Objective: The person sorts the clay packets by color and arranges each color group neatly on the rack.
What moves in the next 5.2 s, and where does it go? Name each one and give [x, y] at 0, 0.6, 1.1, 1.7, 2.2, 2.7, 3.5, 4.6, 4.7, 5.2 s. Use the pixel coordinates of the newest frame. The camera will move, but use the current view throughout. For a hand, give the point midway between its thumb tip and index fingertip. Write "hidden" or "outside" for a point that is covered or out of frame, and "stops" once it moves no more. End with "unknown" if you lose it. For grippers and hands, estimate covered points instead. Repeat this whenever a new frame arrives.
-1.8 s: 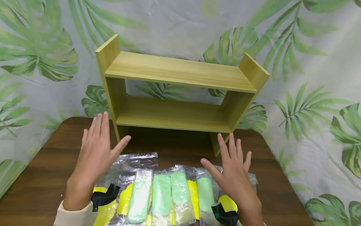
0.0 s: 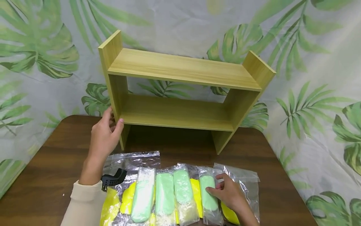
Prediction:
green clay packet: [209, 194] [208, 193] [208, 194] [211, 189] [212, 186] [213, 183] [234, 161] [246, 92] [246, 85] [240, 68]
right hand: [213, 182] [212, 183] [211, 182] [213, 178] [214, 174] [215, 171] [238, 149] [251, 82] [251, 74] [245, 60]

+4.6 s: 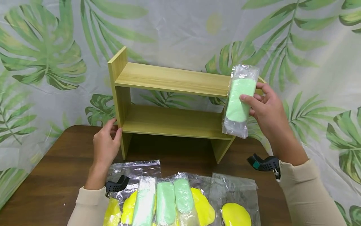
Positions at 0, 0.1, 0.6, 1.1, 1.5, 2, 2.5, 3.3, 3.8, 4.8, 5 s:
green clay packet: [240, 100] [240, 95] [234, 79] [229, 77] [227, 81] [226, 84] stops
right hand: [245, 92] [245, 85] [239, 72] [235, 70] [231, 75] [229, 75] [225, 81] [232, 80] [242, 101] [219, 159] [215, 168]

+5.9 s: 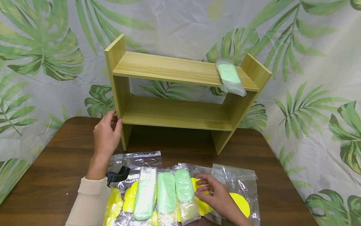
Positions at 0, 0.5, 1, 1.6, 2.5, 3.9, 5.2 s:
green clay packet: [185, 191] [185, 191] [184, 192] [183, 194] [185, 193] [191, 184] [204, 140]
right hand: [198, 183] [197, 185] [196, 186] [193, 188] [194, 186] [198, 180] [216, 142]

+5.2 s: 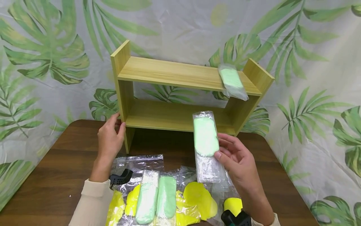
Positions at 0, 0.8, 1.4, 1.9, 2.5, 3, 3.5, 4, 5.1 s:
green clay packet: [206, 143] [206, 115] [211, 108] [213, 106] [215, 100] [215, 98] [216, 91] [217, 86] [213, 82]
right hand: [218, 145] [220, 123] [224, 120] [222, 121] [225, 123] [223, 128] [227, 121] [222, 121] [218, 113]

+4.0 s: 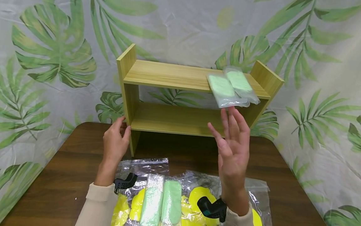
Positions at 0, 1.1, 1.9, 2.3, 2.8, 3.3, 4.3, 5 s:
green clay packet: [223, 89] [219, 84] [217, 81] stops
right hand: [230, 125] [225, 116] [222, 110] [221, 108] [219, 119] [214, 133] [201, 153] [189, 168]

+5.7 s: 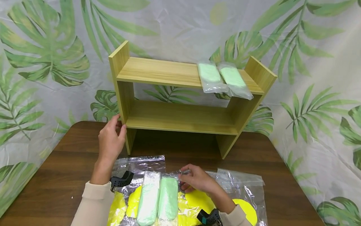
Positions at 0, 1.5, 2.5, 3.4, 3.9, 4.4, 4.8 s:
green clay packet: [168, 202] [168, 201] [170, 199] [174, 191] [176, 190] [172, 182] [173, 178]
right hand: [181, 173] [176, 181] [176, 181] [177, 176] [177, 175] [177, 176] [178, 171]

